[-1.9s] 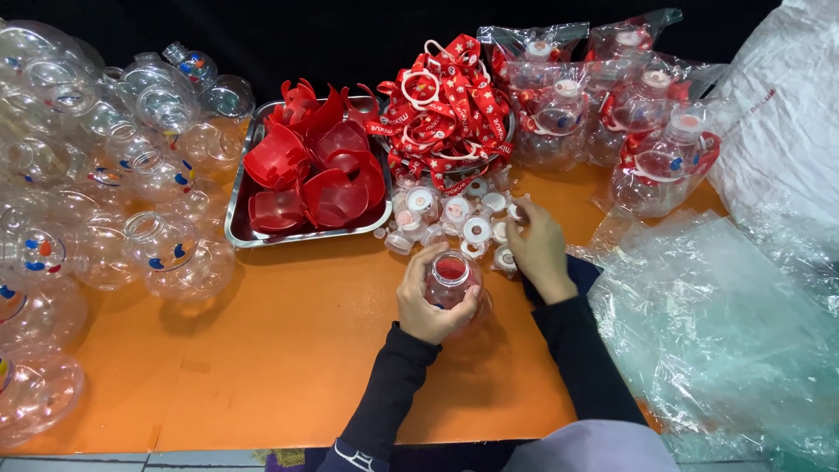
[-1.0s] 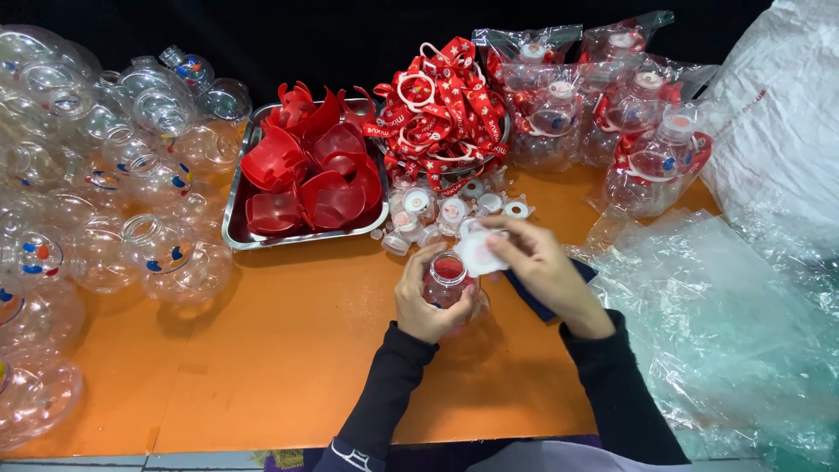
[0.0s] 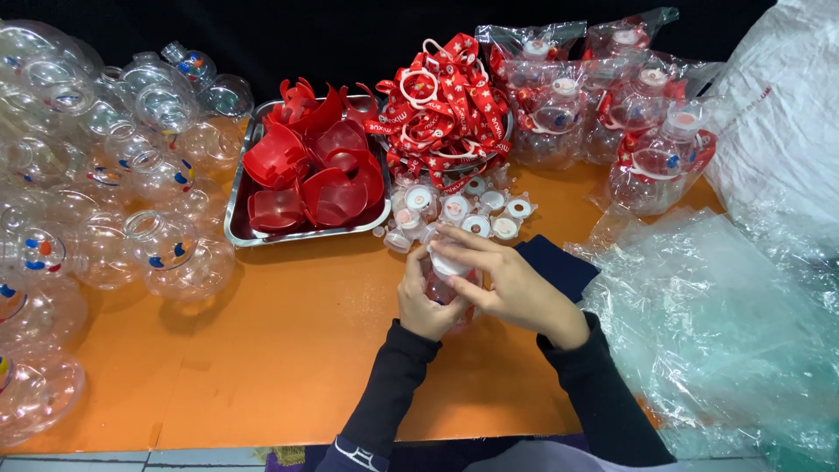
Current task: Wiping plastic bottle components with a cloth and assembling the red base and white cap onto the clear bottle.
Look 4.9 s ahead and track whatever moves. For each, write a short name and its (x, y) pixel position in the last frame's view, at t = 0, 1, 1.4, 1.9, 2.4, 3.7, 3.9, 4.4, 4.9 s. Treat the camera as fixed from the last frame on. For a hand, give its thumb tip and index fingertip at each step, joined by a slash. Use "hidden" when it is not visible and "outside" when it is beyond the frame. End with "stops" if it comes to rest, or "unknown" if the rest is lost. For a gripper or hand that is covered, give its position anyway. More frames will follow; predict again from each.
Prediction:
left hand: (474, 285)/(439, 247) (475, 283)/(429, 238) (471, 284)/(426, 243) (474, 283)/(427, 241) (474, 282)/(427, 243) (467, 284)/(423, 251) (476, 281)/(425, 243) stops
right hand: (446, 277)/(428, 250) (443, 281)/(436, 253) (424, 290)/(449, 223) (430, 288)/(473, 220) (424, 284)/(460, 210) (427, 278)/(458, 231) (449, 291)/(455, 216) (439, 294)/(456, 218) (433, 280)/(465, 230)

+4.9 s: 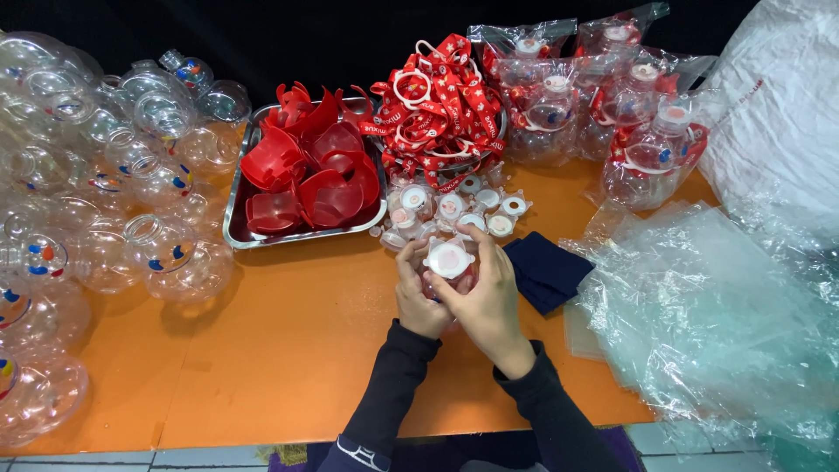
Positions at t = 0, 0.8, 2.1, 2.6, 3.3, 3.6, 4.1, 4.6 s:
left hand: (471, 278)/(423, 243) (476, 281)/(426, 242) (478, 281)/(428, 241) (475, 282)/(426, 243) (471, 284)/(424, 246) (466, 283)/(424, 246) (471, 295)/(423, 247) (475, 299)/(427, 241)
right hand: (428, 275)/(458, 225) (429, 283)/(456, 220) (427, 275)/(453, 220) (436, 283)/(429, 236) (427, 265)/(457, 230) (426, 263)/(461, 228) (423, 273)/(459, 223) (430, 276)/(439, 262)

